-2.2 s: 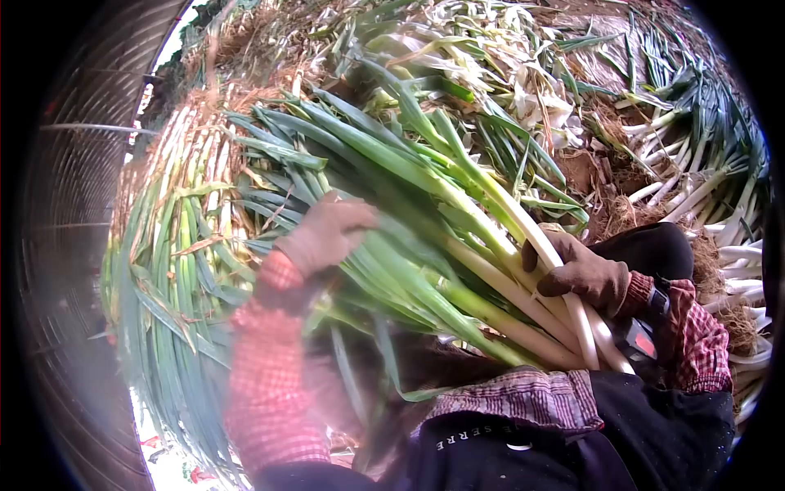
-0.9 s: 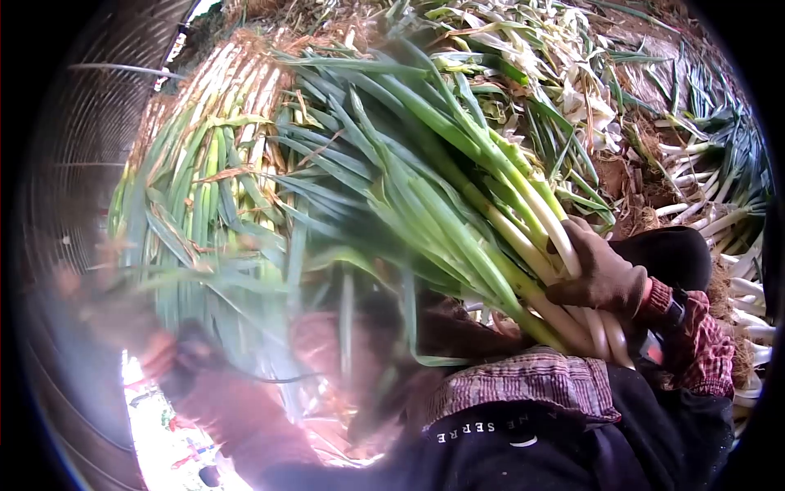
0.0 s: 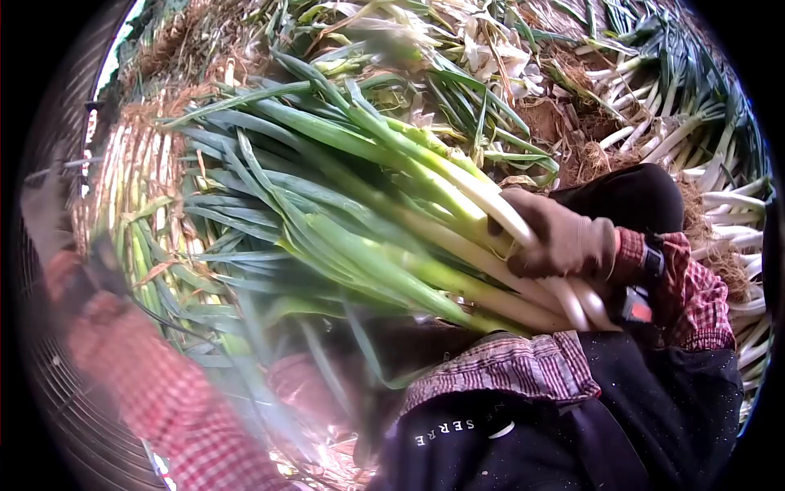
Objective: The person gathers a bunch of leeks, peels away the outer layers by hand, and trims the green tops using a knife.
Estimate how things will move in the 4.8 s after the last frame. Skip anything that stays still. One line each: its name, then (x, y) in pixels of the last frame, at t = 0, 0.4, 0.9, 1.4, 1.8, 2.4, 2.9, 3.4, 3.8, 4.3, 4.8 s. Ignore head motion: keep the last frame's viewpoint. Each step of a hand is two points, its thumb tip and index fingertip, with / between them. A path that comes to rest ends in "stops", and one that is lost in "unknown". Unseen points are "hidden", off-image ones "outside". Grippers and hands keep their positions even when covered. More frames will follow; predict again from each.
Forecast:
bunch of peeled leeks: (411, 221) (446, 225) (442, 252) (450, 264) (473, 254) (443, 190) hidden hidden hidden hidden hidden
left hand: (113, 158)/(108, 160) (379, 239)/(380, 217) (387, 262)/(379, 247) (425, 360)/(422, 346) (181, 386)/(145, 301) (518, 168)/(486, 142) unknown
right hand: (512, 271)/(492, 229) (546, 244)/(500, 194) (526, 265)/(487, 204) (528, 270)/(493, 213) (540, 265)/(509, 218) (489, 237)/(470, 209) (725, 434)/(741, 357) unknown

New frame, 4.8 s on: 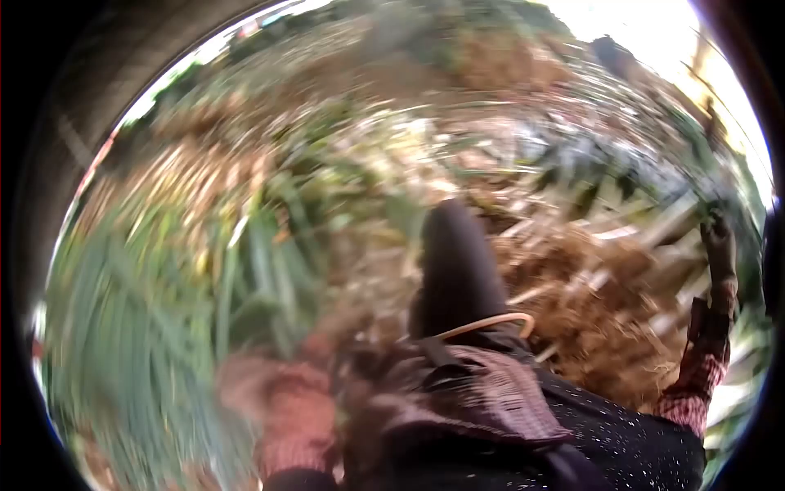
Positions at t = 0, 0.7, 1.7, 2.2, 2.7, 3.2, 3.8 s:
bunch of unpeeled leeks: hidden (249, 231) (250, 225) (253, 244) (263, 249) (267, 259) (226, 271)
left hand: (373, 299)/(374, 304) (232, 243)/(212, 237) (243, 239)/(214, 231) (258, 230)/(237, 228) (243, 250)/(223, 253) (255, 275)/(241, 278) (221, 288)/(206, 281)
right hand: (700, 222)/(705, 210) (295, 214)/(286, 178) (276, 218)/(277, 217) (279, 234)/(275, 235) (276, 233)/(291, 237) (288, 242)/(292, 250) (223, 250)/(234, 269)

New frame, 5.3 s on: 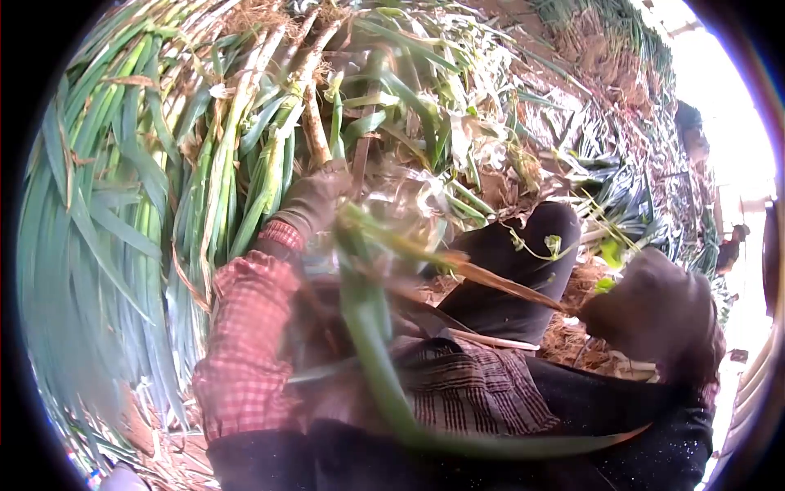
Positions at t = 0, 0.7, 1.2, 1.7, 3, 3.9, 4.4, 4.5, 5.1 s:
small knife: hidden hidden hidden hidden (500, 114) (460, 158) (415, 156) (409, 138) (386, 127)
single leek: (340, 203) (336, 202) (343, 207) (284, 206) (342, 257) (351, 207) (349, 196) (349, 178) (333, 175)
left hand: (331, 198)/(346, 185) (328, 197)/(347, 189) (354, 231)/(345, 228) (282, 243)/(262, 201) (445, 276)/(447, 245) (449, 258)/(445, 242) (364, 212)/(340, 183) (357, 196)/(332, 161) (340, 189)/(334, 175)
right hand: (607, 310)/(632, 302) (523, 66)/(523, 59) (443, 172)/(441, 169) (406, 217)/(405, 209) (447, 158)/(496, 81) (444, 194)/(447, 157) (437, 224)/(431, 149) (438, 245)/(435, 168) (381, 184)/(385, 132)

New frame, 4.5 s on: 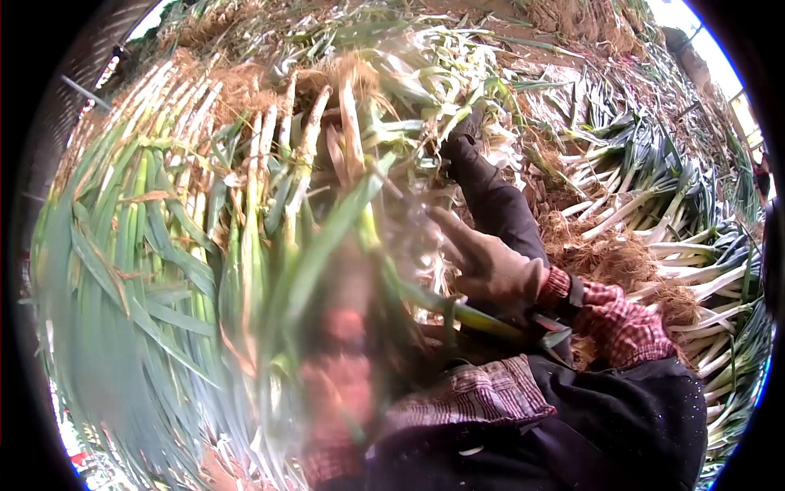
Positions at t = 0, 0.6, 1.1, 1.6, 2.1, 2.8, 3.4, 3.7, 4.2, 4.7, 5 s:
small knife: (399, 193) (381, 181) (403, 273) (355, 193) (380, 177) (397, 201) (397, 201) (397, 201) (397, 201) (397, 201) hidden
single leek: (368, 233) (359, 229) (352, 238) (355, 235) (356, 229) (368, 225) (366, 253) (371, 227) (363, 222) (365, 241) (356, 227)
left hand: (379, 248)/(348, 222) (368, 241)/(360, 228) (341, 236)/(340, 236) (351, 230)/(337, 221) (358, 214)/(351, 224) (366, 201)/(350, 195) (367, 223)/(359, 211) (368, 202)/(354, 199) (354, 199)/(351, 201) (358, 274)/(352, 271) (354, 262)/(350, 269)
right hand: (459, 278)/(436, 208) (396, 233)/(388, 181) (430, 325)/(409, 272) (377, 236)/(367, 190) (398, 219)/(400, 205) (409, 271)/(393, 267) (445, 162)/(444, 164) (402, 216)/(408, 223) (413, 150)/(414, 146) (424, 198)/(416, 174) (376, 239)/(352, 224)

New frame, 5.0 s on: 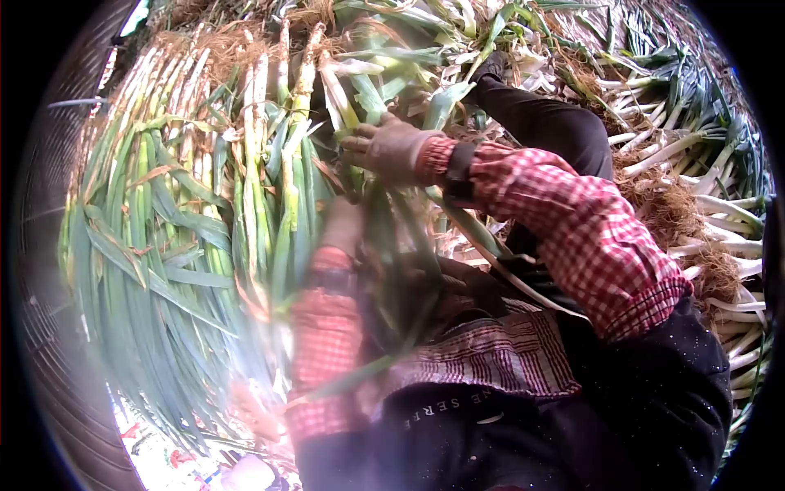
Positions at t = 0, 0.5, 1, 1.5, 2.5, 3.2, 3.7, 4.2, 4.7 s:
single leek: (362, 160) (362, 158) (361, 179) (362, 172) (369, 172) (347, 155) (398, 180) (390, 179) (390, 179)
single leek: (293, 160) (293, 160) (293, 160) (293, 160) (293, 160) (293, 160) (293, 160) (305, 140) (336, 154)
left hand: (364, 196)/(363, 203) (338, 173)/(349, 171) (204, 144)/(207, 129) (392, 185)/(369, 194) (381, 168)/(364, 165) (366, 171)/(348, 170) (409, 204)/(398, 202) (310, 137)/(292, 138) (342, 177)/(341, 178)
right hand: (381, 170)/(353, 158) (372, 174)/(349, 148) (401, 59)/(406, 48) (416, 140)/(409, 118) (390, 164)/(397, 135) (375, 158)/(369, 117) (400, 174)/(381, 121) (312, 104)/(325, 67) (381, 137)/(369, 92)

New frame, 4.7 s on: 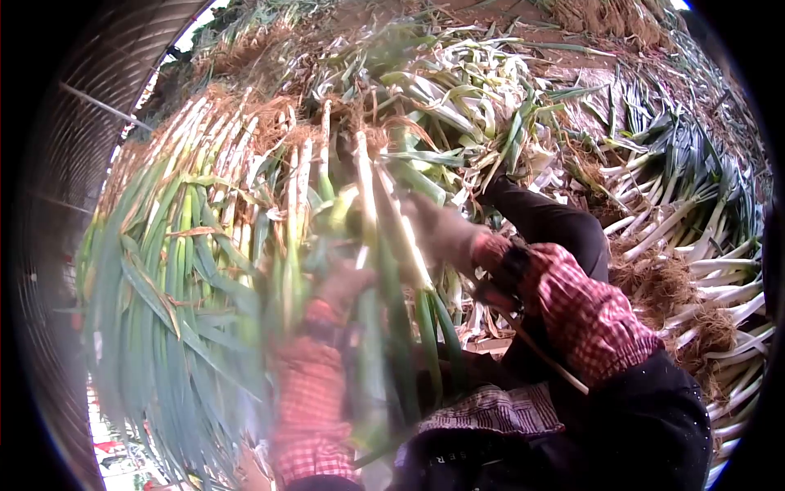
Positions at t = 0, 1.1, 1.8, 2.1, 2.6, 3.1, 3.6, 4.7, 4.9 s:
small knife: hidden (393, 217) (377, 202) (365, 222) (344, 260) (323, 301) (332, 285) (353, 281) (367, 287)
single leek: (374, 252) (368, 288) (370, 257) (366, 254) (347, 250) (378, 261) stops
single leek: (298, 245) (298, 245) (298, 245) (298, 245) (298, 245) (289, 269) (317, 249) (328, 248) (343, 257)
left hand: (379, 274)/(376, 274) (365, 295)/(377, 288) (374, 269)/(362, 258) (374, 285)/(363, 276) (347, 245)/(336, 227) (291, 283)/(279, 281) (321, 270)/(314, 266) (317, 258)/(320, 254) (330, 264)/(331, 261)
right hand: (415, 241)/(406, 197) (421, 274)/(407, 226) (382, 231)/(384, 200) (366, 224)/(371, 180) (395, 232)/(395, 183) (375, 334)/(335, 297) (398, 341)/(364, 282) (411, 340)/(387, 287) (429, 342)/(395, 291)

